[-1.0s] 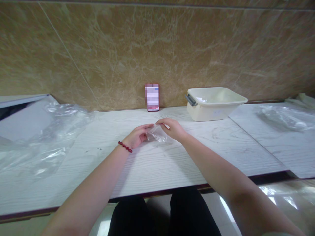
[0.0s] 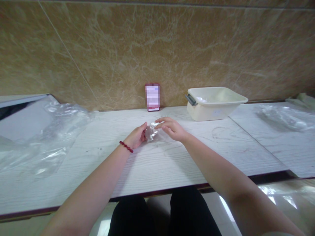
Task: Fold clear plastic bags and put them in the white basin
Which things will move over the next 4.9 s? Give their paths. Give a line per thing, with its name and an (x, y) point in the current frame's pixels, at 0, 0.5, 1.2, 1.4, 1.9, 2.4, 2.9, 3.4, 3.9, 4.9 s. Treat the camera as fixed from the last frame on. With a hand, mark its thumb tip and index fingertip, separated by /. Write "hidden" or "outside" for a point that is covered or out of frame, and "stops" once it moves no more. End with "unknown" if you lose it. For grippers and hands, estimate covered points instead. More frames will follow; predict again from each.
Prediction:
small clear plastic bag: (154, 132) (156, 132) (155, 134) (154, 134) (154, 135) (151, 133) (153, 134) (151, 133) (152, 121) (154, 127)
left hand: (149, 125)/(153, 128) (155, 131)/(154, 129) (154, 130)/(153, 125) (153, 129)/(151, 121) (150, 128)/(151, 124) (145, 124)/(150, 123) (151, 132)/(153, 126) (153, 136)/(153, 125) (152, 131)/(147, 118) (148, 127)/(148, 118)
right hand: (162, 127)/(155, 129) (158, 131)/(155, 122) (162, 126)/(155, 127) (161, 127)/(153, 129) (159, 131)/(151, 131) (160, 135)/(153, 139) (164, 135)/(160, 135) (152, 137)/(153, 126) (159, 124)/(159, 125) (157, 125)/(157, 124)

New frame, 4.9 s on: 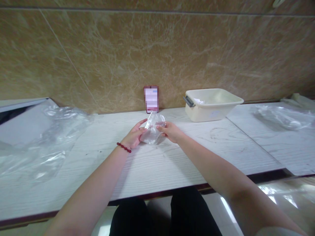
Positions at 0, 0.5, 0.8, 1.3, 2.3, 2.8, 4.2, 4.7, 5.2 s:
small clear plastic bag: (153, 128) (151, 127) (153, 124) (169, 110) hidden hidden (202, 98) stops
right hand: (156, 127)/(156, 126) (156, 126)/(158, 127) (160, 124)/(160, 124) (174, 111)/(173, 111) unknown

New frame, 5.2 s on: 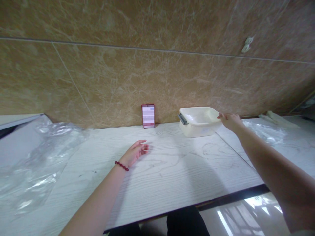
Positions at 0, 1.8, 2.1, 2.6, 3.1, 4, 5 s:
clear plastic bag: hidden hidden hidden hidden hidden (28, 185) (42, 169)
left hand: (145, 145)/(146, 141) (145, 146)/(146, 142) (145, 145)/(146, 142) (145, 145)/(146, 142) (146, 146)/(147, 143) (122, 147)/(124, 144) (43, 173)/(45, 172)

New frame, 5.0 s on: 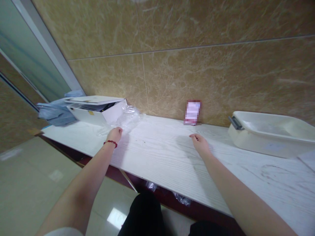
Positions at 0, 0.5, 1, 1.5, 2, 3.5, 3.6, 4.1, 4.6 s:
clear plastic bag: (123, 127) (126, 125) (149, 124) (181, 141) (187, 147) (188, 137) (188, 136) (196, 127) (205, 120)
left hand: (122, 130)/(122, 131) (122, 121)/(122, 123) (146, 118)/(144, 122) (177, 129)/(174, 133) (179, 137)/(180, 137) (179, 120)/(178, 120) (178, 120)/(176, 119) (180, 112)/(179, 111) (185, 113)/(184, 113)
right hand: (193, 136)/(189, 137) (193, 136)/(189, 137) (185, 139)/(184, 137) (182, 144)/(180, 137) (189, 138)/(185, 138) (192, 121)/(193, 120) (195, 115)/(195, 117) (206, 103)/(204, 105) (215, 117)/(216, 112)

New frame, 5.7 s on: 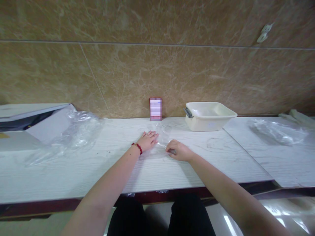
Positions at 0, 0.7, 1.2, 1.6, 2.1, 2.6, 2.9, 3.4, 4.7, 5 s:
left hand: (157, 141)/(158, 135) (158, 143)/(156, 133) (165, 153)/(165, 146) (166, 153)/(167, 144) (167, 154)/(167, 143) (167, 154)/(166, 149) (165, 149)/(165, 145) (167, 154)/(162, 142) (167, 153)/(163, 141) (163, 146)/(159, 136)
right hand: (170, 154)/(167, 153) (168, 154)/(165, 146) (168, 146)/(169, 135) (170, 140)/(171, 135) (175, 134)/(174, 133) (179, 138)/(173, 136) (181, 133)/(177, 132) (160, 140)/(157, 134) (152, 128)/(154, 122) (171, 124)/(170, 121)

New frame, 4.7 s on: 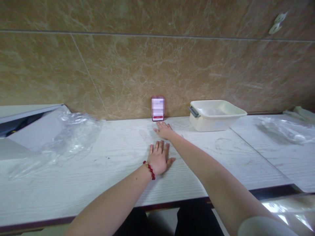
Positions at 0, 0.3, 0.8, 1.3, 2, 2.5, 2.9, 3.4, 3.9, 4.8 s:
left hand: (174, 157)/(168, 144) (170, 149)/(164, 139) (139, 134)/(135, 131) (149, 136)/(140, 131) (149, 136)/(140, 131) (149, 136)/(141, 131) (146, 134)/(142, 127) (143, 131)/(138, 123) (141, 129)/(134, 124) (146, 132)/(145, 126)
right hand: (155, 129)/(157, 123) (176, 124)/(175, 121) (177, 134)/(178, 130) (177, 152)/(173, 153) (163, 158)/(161, 145) (162, 133)/(160, 131) (155, 143)/(152, 141) (155, 144)/(151, 143) (153, 143)/(150, 141) (157, 136)/(154, 132)

